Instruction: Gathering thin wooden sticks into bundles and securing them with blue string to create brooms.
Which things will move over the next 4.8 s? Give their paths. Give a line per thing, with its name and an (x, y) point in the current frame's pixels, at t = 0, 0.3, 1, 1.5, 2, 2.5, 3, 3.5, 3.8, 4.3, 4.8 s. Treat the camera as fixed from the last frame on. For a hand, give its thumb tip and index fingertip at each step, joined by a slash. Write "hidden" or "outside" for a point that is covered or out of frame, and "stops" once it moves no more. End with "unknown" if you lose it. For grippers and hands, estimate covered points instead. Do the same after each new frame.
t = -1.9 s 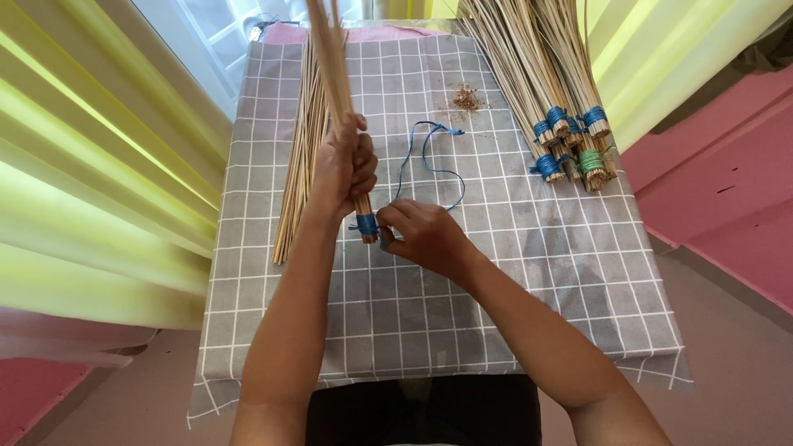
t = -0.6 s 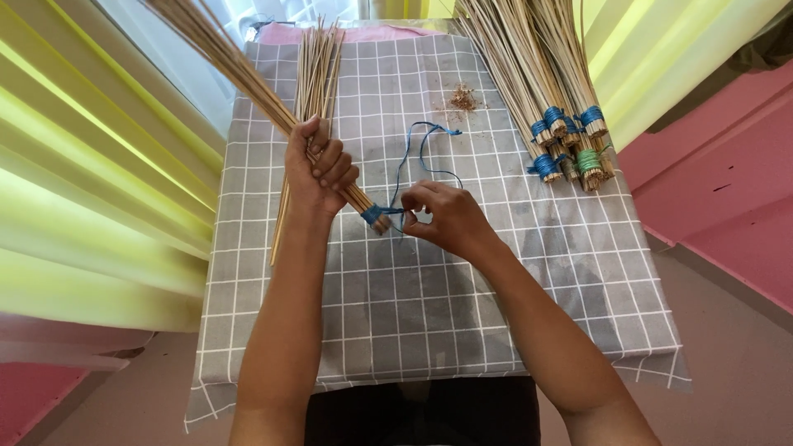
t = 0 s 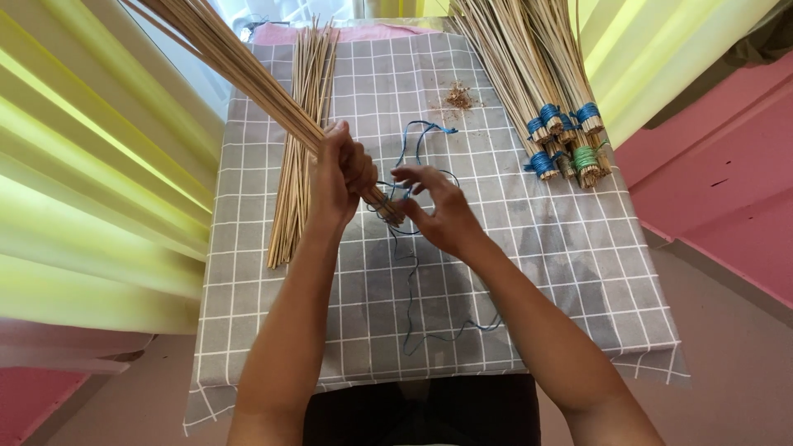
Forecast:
bundle of thin wooden sticks: (283, 109) (257, 102) (245, 101) (272, 105) (274, 102) (273, 106) (277, 108) (280, 105) (276, 101) (275, 99) (295, 107)
blue string: (404, 235) (394, 267) (433, 257) (422, 271) (420, 278) (426, 254) (424, 213) (424, 221) (418, 230) (418, 230) (419, 248)
blue string: (419, 151) (419, 151) (419, 151) (419, 151) (419, 151) (419, 151) (419, 151) (419, 151) (419, 151) (419, 151) (414, 188)
left hand: (339, 118)/(337, 161) (328, 115)/(331, 159) (307, 111)/(315, 148) (323, 116)/(322, 151) (326, 119)/(323, 155) (325, 122)/(318, 157) (325, 119)/(322, 154) (330, 118)/(327, 154) (329, 118)/(325, 155) (330, 119)/(326, 156) (341, 117)/(329, 159)
right hand: (397, 196)/(394, 173) (383, 214)/(385, 178) (427, 186)/(428, 137) (479, 214)/(483, 233) (508, 305)/(504, 300) (446, 159)/(438, 131) (468, 95)/(464, 87) (450, 171)/(446, 165) (442, 156)/(446, 151) (448, 138)/(440, 113) (448, 159)/(449, 156)

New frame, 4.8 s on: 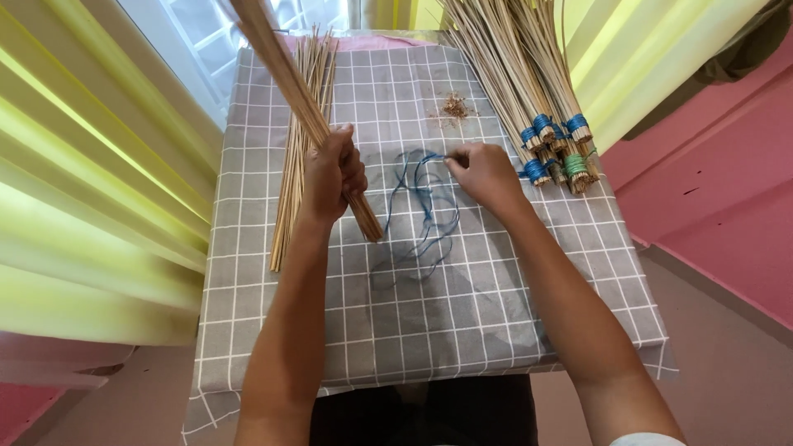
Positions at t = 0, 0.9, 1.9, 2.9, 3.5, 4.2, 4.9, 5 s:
bundle of thin wooden sticks: (306, 111) (361, 114) (408, 113) (401, 113) (398, 114) (349, 110) (306, 133) (306, 132)
blue string: (421, 250) (402, 281) stops
blue string: (418, 192) (433, 181) stops
left hand: (350, 121)/(337, 162) (409, 150)/(394, 180) (299, 161)/(293, 163) (308, 164)/(299, 159) (380, 144)/(396, 158) (377, 137)/(369, 165) (306, 152)/(293, 163) (303, 152)/(290, 163)
right hand: (448, 165)/(448, 162) (383, 214)/(379, 225) (410, 181)/(412, 198) (408, 186)/(411, 204) (405, 190)/(405, 207) (423, 173)/(400, 187) (420, 178)/(406, 198) (421, 178)/(406, 197)

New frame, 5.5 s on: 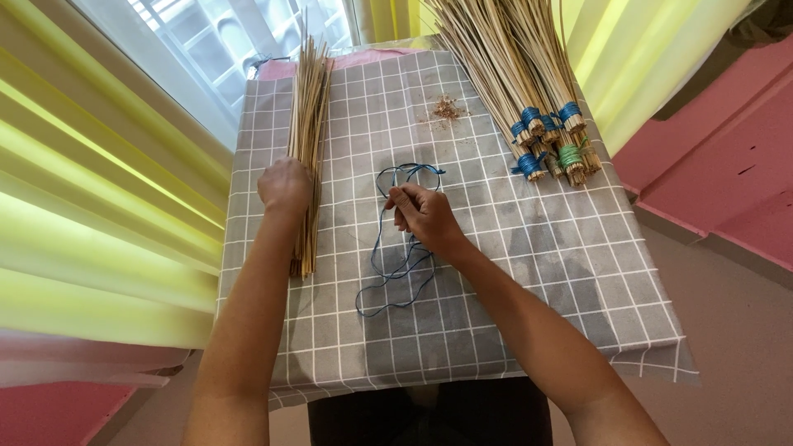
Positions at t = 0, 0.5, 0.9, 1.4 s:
left hand: (304, 175)/(296, 184) (317, 174)/(294, 177) (320, 172)/(288, 172) (323, 166)/(308, 142)

